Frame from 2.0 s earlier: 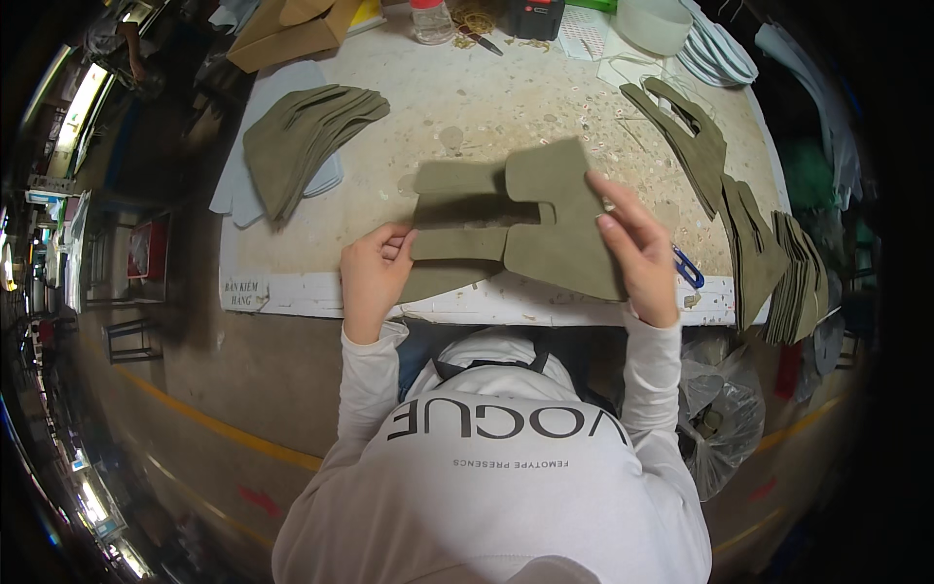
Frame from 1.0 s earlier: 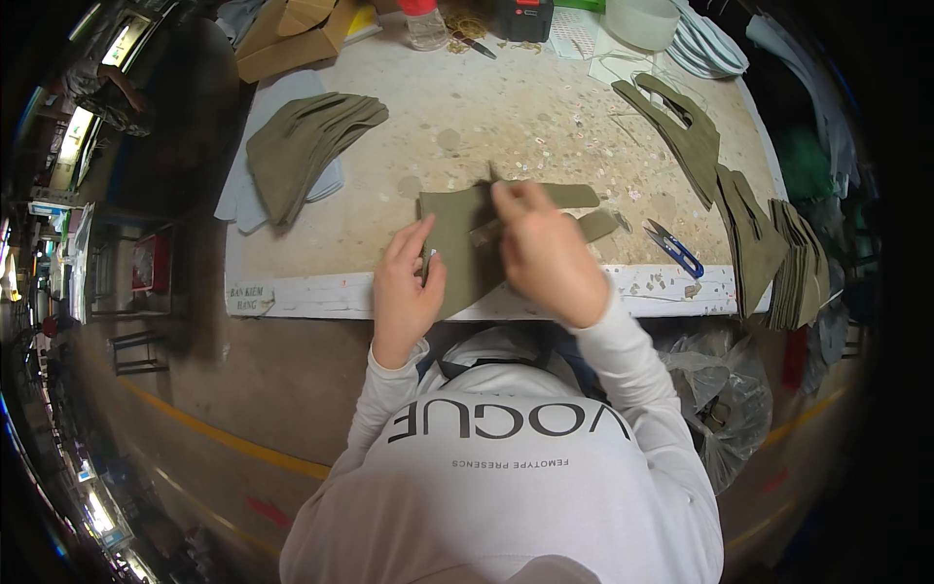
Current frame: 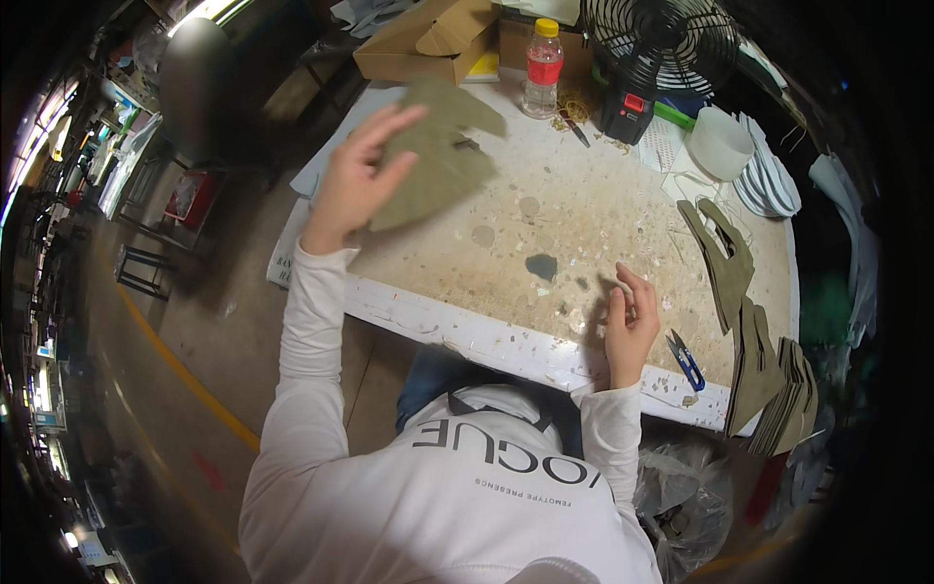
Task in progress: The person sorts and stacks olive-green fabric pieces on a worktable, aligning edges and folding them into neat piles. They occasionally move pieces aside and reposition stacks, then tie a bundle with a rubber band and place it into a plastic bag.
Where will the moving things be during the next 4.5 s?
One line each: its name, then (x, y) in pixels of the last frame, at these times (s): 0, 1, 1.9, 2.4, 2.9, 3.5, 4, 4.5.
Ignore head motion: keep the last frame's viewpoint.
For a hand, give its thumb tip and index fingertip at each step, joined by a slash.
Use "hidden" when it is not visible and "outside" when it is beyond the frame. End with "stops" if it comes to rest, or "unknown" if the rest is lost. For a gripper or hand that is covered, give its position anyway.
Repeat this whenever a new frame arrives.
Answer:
stack of olive fabric pieces: (402, 160) (402, 159) (550, 298) (545, 302) (545, 302) (540, 308) (533, 300) (522, 300)
pale tie strip: hidden hidden (688, 265) (687, 239) (626, 237) (563, 234) hidden hidden
left hand: (404, 166)/(412, 121) (390, 150)/(380, 149) (543, 280)/(538, 266) (605, 203)/(614, 181) (547, 192)/(545, 206) (515, 226)/(516, 232) (490, 282)/(513, 266) (492, 281)/(512, 252)
right hand: (618, 291)/(618, 266) (609, 294)/(608, 269) (708, 264)/(710, 259) (601, 221)/(610, 218) (693, 254)/(703, 250) (522, 274)/(548, 256) (518, 265)/(529, 234) (564, 261)/(535, 260)

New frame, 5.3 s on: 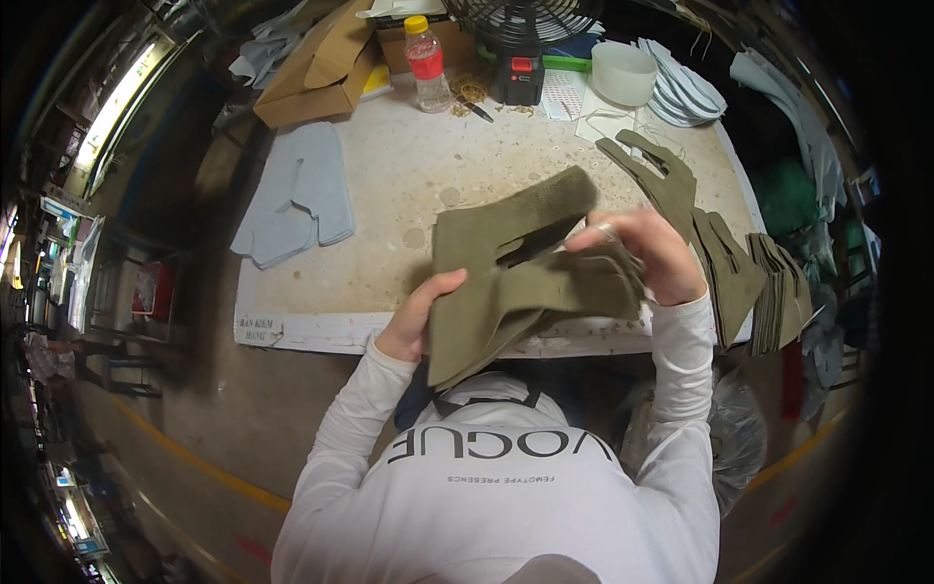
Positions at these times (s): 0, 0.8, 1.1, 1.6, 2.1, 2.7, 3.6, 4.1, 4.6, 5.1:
stack of olive fabric pieces: (496, 285) (495, 323) (498, 286) (496, 279) (516, 265) stops
pale tie strip: (607, 234) (518, 264) (488, 274) (465, 271) (426, 261) (425, 268) (428, 269) (440, 281) (446, 253) (417, 278)
left hand: (459, 277)/(482, 269) (446, 297)/(451, 296) (456, 277)/(452, 295) (441, 274)/(440, 289) (443, 270)/(430, 275) (430, 266)/(437, 273) (417, 258)/(421, 274) (424, 264)/(425, 287) (423, 277)/(427, 276) (404, 271)/(409, 283)
right hand: (631, 205)/(563, 237) (415, 287)/(436, 275) (553, 289)/(548, 273) (494, 354)/(489, 337) (435, 299)/(446, 286) (434, 252)/(422, 256) (438, 249)/(443, 268) (449, 238)/(451, 268) (442, 255)/(440, 258) (443, 291)/(438, 281)

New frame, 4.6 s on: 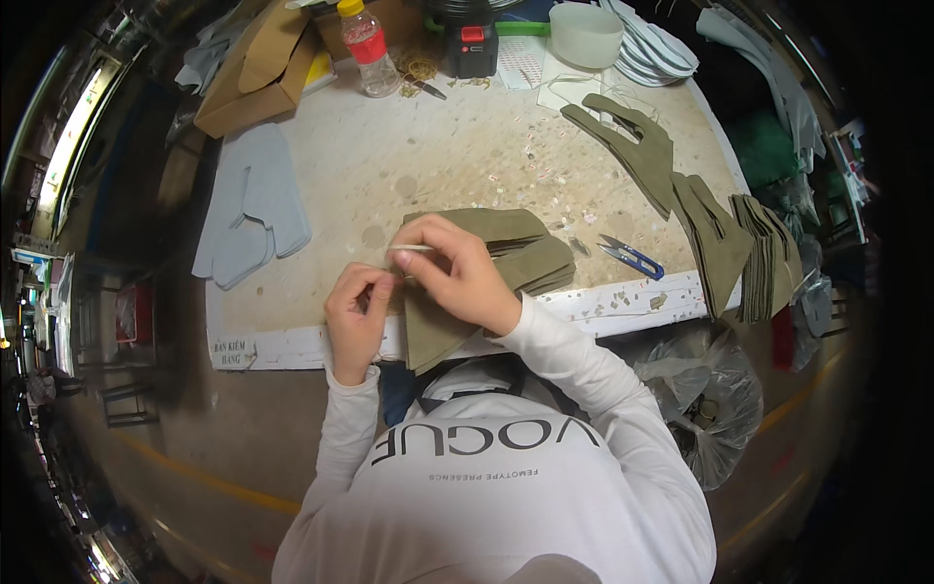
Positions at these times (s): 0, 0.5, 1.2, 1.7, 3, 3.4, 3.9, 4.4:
stack of olive fabric pieces: (489, 263) (489, 263) (489, 263) (489, 263) (744, 231) (806, 283) (813, 301) (813, 301)
pale tie strip: (409, 250) (382, 280) (389, 277) (401, 279) (697, 183) (800, 271) stops
left hand: (388, 279)/(392, 276) (367, 275)/(374, 286) (376, 278)/(379, 294) (375, 272)/(384, 284) (562, 317)/(574, 303) (567, 326)/(577, 320) (564, 326)/(571, 322) (560, 328)/(568, 322)
right hand: (403, 257)/(401, 259) (409, 293)/(403, 283) (402, 283)/(400, 276) (409, 265)/(412, 263) (723, 223)/(744, 170) (810, 277)/(810, 283) (663, 408)/(673, 411) (667, 384)/(661, 391)

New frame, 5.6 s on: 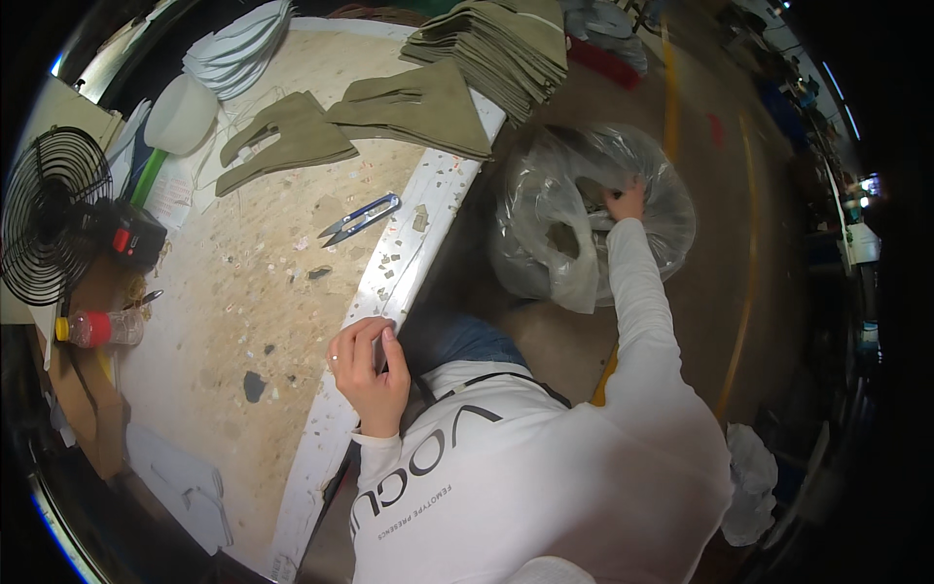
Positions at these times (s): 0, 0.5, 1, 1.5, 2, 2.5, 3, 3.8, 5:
tied olive fabric bundle: hidden hidden hidden hidden (646, 205) (568, 144) (224, 382) (225, 397) (247, 384)
stack of olive fabric pieces: hidden hidden hidden hidden (620, 210) (489, 239) (218, 425) (225, 429) (242, 431)
pale tie string: hidden hidden hidden hidden hidden (542, 132) (212, 393) (235, 420) (202, 147)
right hand: (604, 195)/(626, 171) (571, 244)/(567, 205) (524, 156)/(540, 145) (526, 178)/(547, 166) (675, 176)/(694, 173) (663, 141)/(623, 42) (200, 356)/(165, 334) (245, 399)/(241, 393) (179, 110)/(175, 116)

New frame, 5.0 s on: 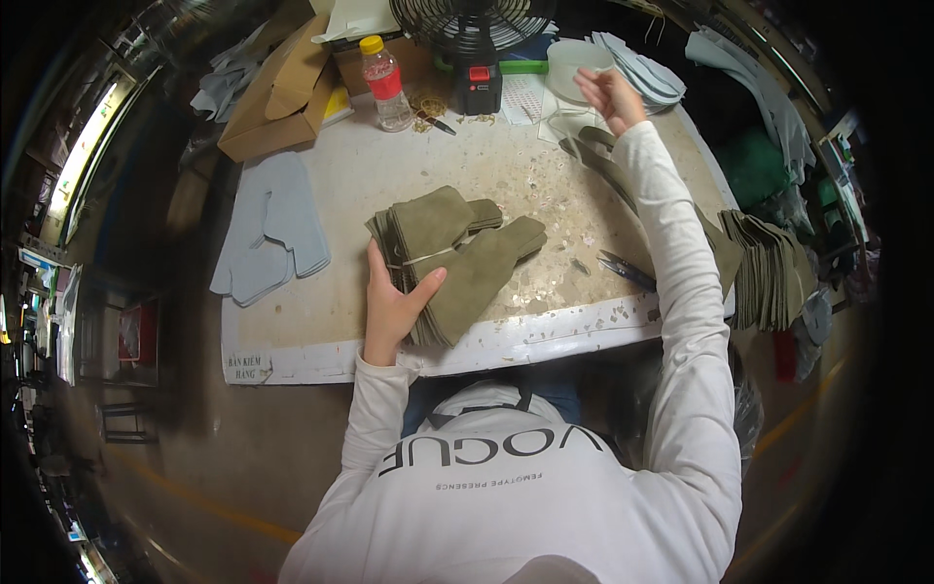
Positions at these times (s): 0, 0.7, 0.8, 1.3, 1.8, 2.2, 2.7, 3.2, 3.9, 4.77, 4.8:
tied olive fabric bundle: (455, 255) (416, 227) (433, 224) (554, 186) (559, 193) stops
stack of olive fabric pieces: (401, 270) (411, 283) (401, 272) (421, 251) (421, 265) (421, 263) (435, 271) (432, 271) stops
pale tie string: (584, 109) (550, 123) stops
pale tie string: hidden (389, 269) (399, 272) (417, 263) (420, 286) (427, 282) (447, 236) (618, 186) (652, 181) (630, 179) (630, 179)
left hand: (441, 270)/(392, 227) (398, 277)/(385, 251) (421, 277)/(389, 251) (433, 278)/(391, 250) (444, 298)/(413, 264) (442, 296)/(411, 263) (434, 297)/(403, 263) (429, 298)/(399, 268) (399, 298)/(394, 270) (445, 296)/(424, 265) (444, 296)/(423, 265)
right hand: (598, 73)/(587, 69) (456, 247)/(454, 217) (482, 214)/(481, 196) (571, 210)/(573, 198) (434, 278)/(438, 265) (437, 278)/(446, 270) (542, 136)/(511, 143) (572, 59)/(576, 67) (717, 174)/(719, 168) (482, 294)/(477, 253) (479, 298)/(476, 255)

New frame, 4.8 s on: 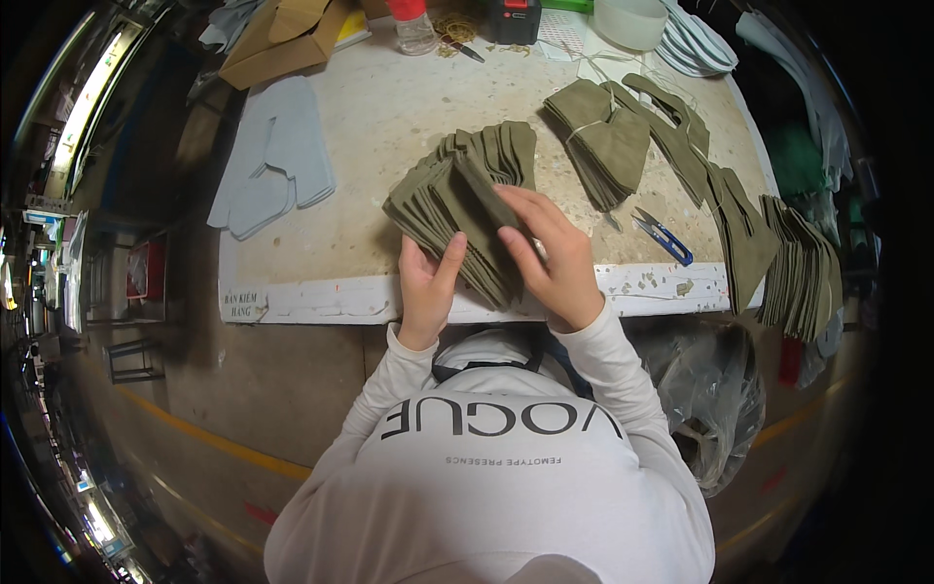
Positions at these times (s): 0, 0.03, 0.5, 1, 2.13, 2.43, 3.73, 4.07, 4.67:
stack of olive fabric pieces: (445, 212) (442, 211) (444, 210) (445, 199) (252, 304) (250, 299) (481, 102) (480, 89) (491, 84)
stack of olive fabric pieces: (489, 197) (482, 197) (497, 190) (498, 204) (346, 99) (387, 124) (387, 124) (384, 116) (396, 94)
left hand: (459, 236)/(438, 199) (458, 236)/(437, 199) (454, 236)/(441, 202) (474, 243)/(453, 206) (228, 315)/(240, 281) (227, 307)/(238, 271) (396, 102)/(397, 72) (440, 170)/(410, 115) (436, 200)/(435, 157)
right hand: (501, 238)/(500, 191) (497, 242)/(498, 194) (507, 246)/(498, 214) (502, 248)/(501, 205) (373, 65)/(362, 47) (442, 116)/(442, 97) (504, 88)/(498, 58) (465, 112)/(471, 83) (530, 156)/(537, 98)

